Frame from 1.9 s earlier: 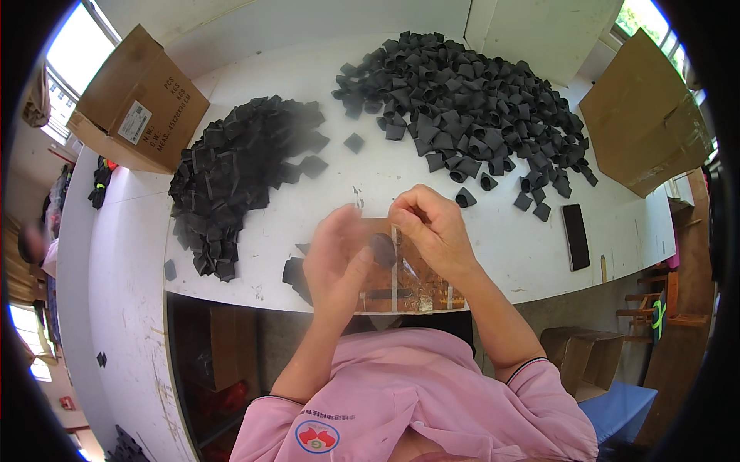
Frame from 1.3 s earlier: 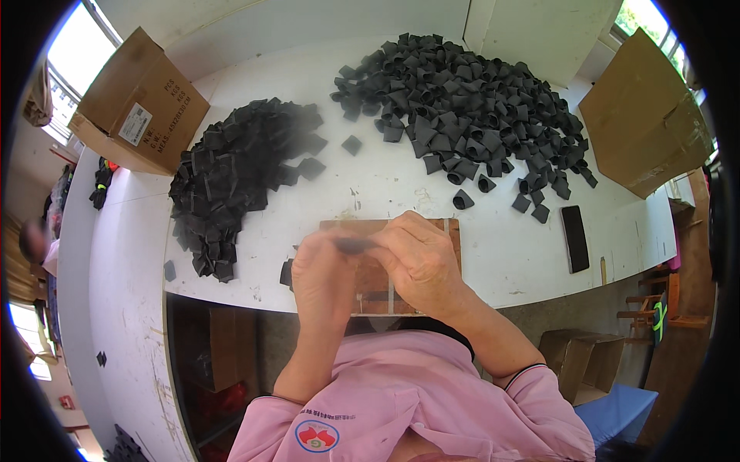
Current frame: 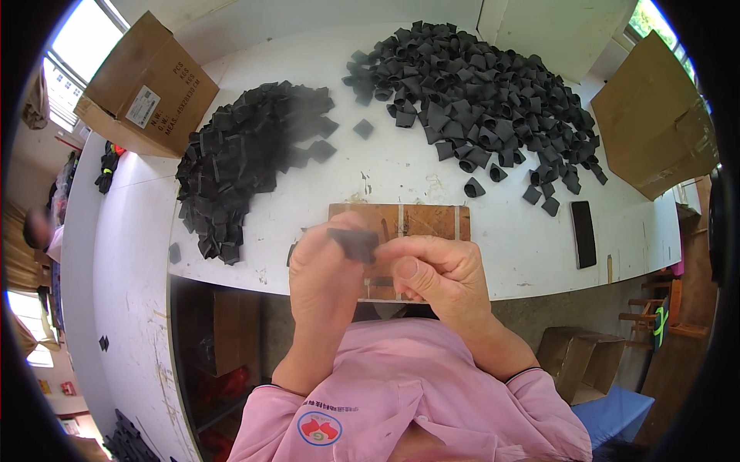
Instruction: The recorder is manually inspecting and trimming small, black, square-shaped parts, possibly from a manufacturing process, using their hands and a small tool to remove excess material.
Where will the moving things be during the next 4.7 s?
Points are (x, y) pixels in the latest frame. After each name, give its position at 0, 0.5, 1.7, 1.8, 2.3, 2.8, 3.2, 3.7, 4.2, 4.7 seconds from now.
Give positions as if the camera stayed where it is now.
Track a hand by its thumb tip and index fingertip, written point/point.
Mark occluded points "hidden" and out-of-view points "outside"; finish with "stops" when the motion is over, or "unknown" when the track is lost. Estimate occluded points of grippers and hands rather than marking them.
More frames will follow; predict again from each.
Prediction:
black square fabric sleeve: (355, 244) (408, 287) hidden hidden hidden hidden hidden hidden hidden hidden
black square fabric sleeve: hidden hidden (386, 266) (385, 265) (389, 267) (390, 266) (369, 232) (389, 234) (386, 230) (363, 225)
left hand: (333, 244)/(346, 234) (390, 291)/(389, 283) (363, 265)/(363, 263) (368, 266)/(369, 266) (389, 277)/(386, 276) (387, 272)/(385, 255) (344, 231)/(354, 212) (373, 229)/(372, 205) (362, 216)/(362, 201) (326, 224)/(336, 222)
right hand: (396, 262)/(383, 249) (421, 284)/(422, 282) (395, 277)/(402, 275) (402, 280)/(405, 277) (393, 284)/(401, 272) (403, 261)/(401, 265) (381, 207)/(384, 228) (382, 246)/(399, 210) (374, 249)/(386, 213) (397, 238)/(394, 219)

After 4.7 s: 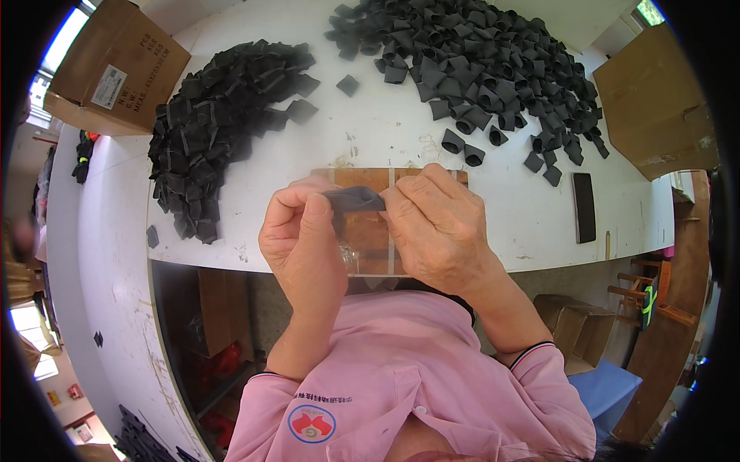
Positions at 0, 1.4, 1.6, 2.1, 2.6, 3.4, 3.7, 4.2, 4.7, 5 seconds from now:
black square fabric sleeve: (354, 200) (365, 189) hidden hidden hidden hidden hidden hidden hidden hidden
black square fabric sleeve: hidden hidden hidden hidden hidden (397, 239) (390, 231) (388, 232) (372, 203) (381, 202)
left hand: (309, 201)/(321, 198) (321, 199)/(318, 179) (309, 251)/(268, 229) (333, 230)/(301, 207) (308, 234)/(308, 229) (384, 251)/(382, 251) (383, 246)/(381, 245) (372, 229)/(369, 212) (341, 200)/(354, 180) (361, 202)/(358, 172)
right hand: (394, 213)/(391, 192) (391, 202)/(398, 199) (439, 169)/(422, 175) (394, 243)/(392, 244) (385, 255)/(386, 251) (403, 239)/(404, 232) (395, 251)/(398, 238) (405, 230)/(407, 242) (380, 178)/(382, 204) (376, 176)/(379, 191)

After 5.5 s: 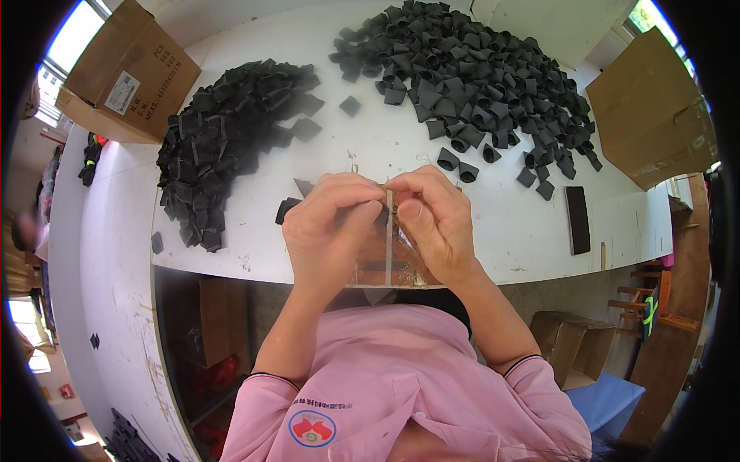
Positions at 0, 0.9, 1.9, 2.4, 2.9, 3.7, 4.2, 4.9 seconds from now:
black square fabric sleeve: (383, 211) (353, 204) hidden hidden hidden hidden hidden hidden
black square fabric sleeve: hidden hidden (373, 242) (381, 245) (385, 230) (374, 214) (348, 205) (490, 70)
left hand: (368, 207)/(373, 193) (351, 206)/(349, 198) (368, 251)/(369, 249) (368, 242)/(367, 228) (363, 224)/(369, 219) (358, 212)/(350, 184) (323, 205)/(328, 201) (325, 211)/(317, 195)
right hand: (385, 209)/(391, 191) (378, 224)/(388, 215) (380, 251)/(384, 241) (397, 240)/(390, 241) (399, 208)/(396, 232) (380, 198)/(383, 209) (366, 227)/(378, 203) (447, 132)/(428, 139)

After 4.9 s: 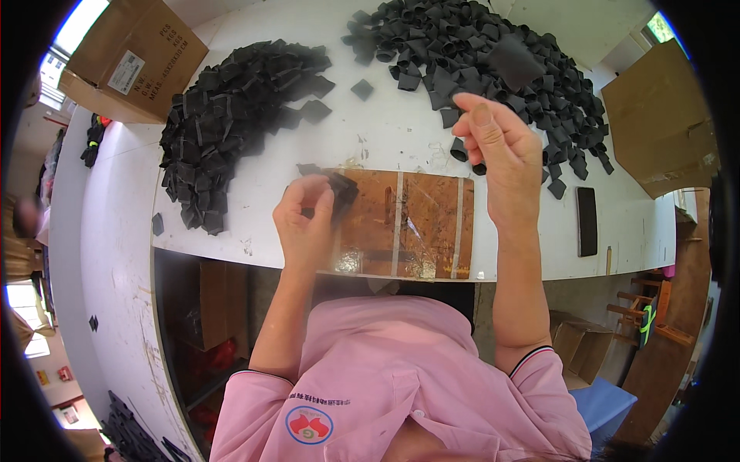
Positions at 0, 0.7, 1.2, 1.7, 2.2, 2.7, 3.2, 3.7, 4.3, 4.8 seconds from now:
black square fabric sleeve: hidden (362, 212) (380, 227) (378, 222) (377, 200) (373, 198) (364, 190) (358, 193) (374, 194) (489, 63)
left hand: (333, 197)/(326, 180) (343, 218)/(341, 216) (368, 226)/(362, 210) (346, 215)/(363, 192) (351, 190)/(361, 167) (377, 197)/(365, 157) (331, 183)/(344, 182) (334, 189)/(339, 195) (370, 201)/(366, 190) (297, 185)/(290, 175)
right hand: (468, 123)/(447, 128) (378, 242)/(379, 237) (394, 224)/(397, 217) (396, 195)/(394, 220) (386, 175)/(388, 192) (392, 175)/(397, 181) (378, 205)/(391, 188) (383, 202)/(396, 190) (386, 208)/(399, 193) (471, 115)/(445, 132)

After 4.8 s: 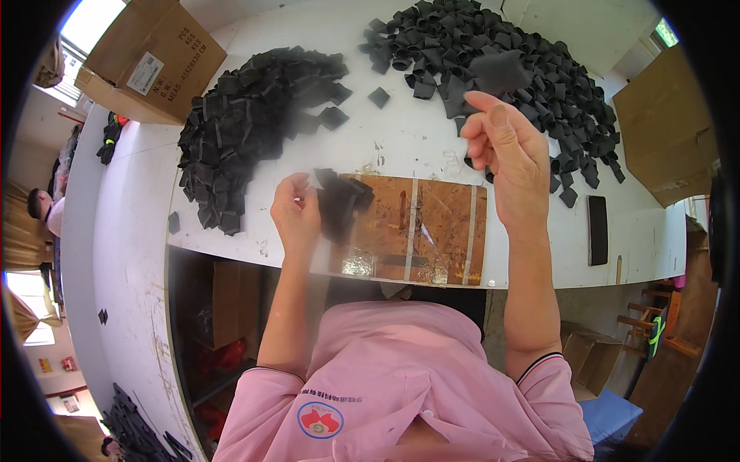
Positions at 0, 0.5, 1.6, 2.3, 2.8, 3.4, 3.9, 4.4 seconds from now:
black square fabric sleeve: hidden (283, 188) (415, 256) (409, 233) (404, 224) (405, 206) (381, 200) (400, 200)
left hand: (314, 189)/(307, 179) (281, 194)/(278, 193) (394, 250)/(394, 247) (396, 231)/(386, 221) (380, 215)/(381, 199) (384, 194)/(375, 160) (346, 198)/(352, 194) (389, 203)/(391, 188)
right hand: (482, 123)/(458, 140) (407, 250)/(405, 254) (434, 254)/(434, 247) (420, 233)/(419, 226) (415, 210)/(412, 235) (413, 207)/(425, 183) (402, 211)/(412, 200) (404, 211)/(414, 205)

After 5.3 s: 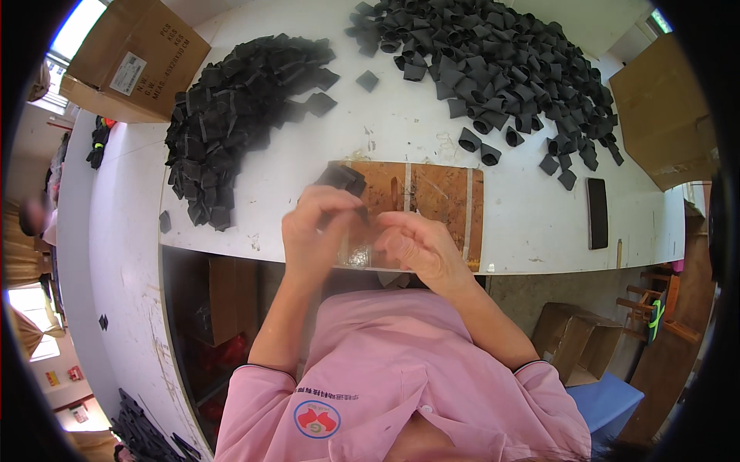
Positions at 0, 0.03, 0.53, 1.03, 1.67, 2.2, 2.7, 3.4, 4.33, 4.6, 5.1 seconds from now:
black square fabric sleeve: (361, 215) (364, 216) (418, 241) (398, 220) (390, 224) (389, 195) (398, 184) (377, 189) hidden hidden hidden
black square fabric sleeve: hidden hidden hidden hidden hidden hidden hidden hidden hidden (331, 207) (374, 208)
left hand: (345, 209)/(345, 205) (357, 222)/(359, 221) (393, 238)/(400, 230) (398, 240)/(393, 233) (362, 219)/(362, 202) (363, 185)/(355, 154) (391, 186)/(395, 169) (342, 190)/(353, 180) (319, 188)/(317, 184) (325, 191)/(326, 193) (359, 219)/(359, 219)
right hand: (391, 230)/(385, 238) (393, 226)/(382, 241) (419, 231)/(414, 226) (403, 236)/(413, 223) (397, 220)/(396, 236) (396, 171)/(402, 169) (391, 200)/(406, 189) (400, 195)/(404, 184) (401, 237)/(397, 240) (386, 243)/(385, 243) (393, 218)/(382, 222)

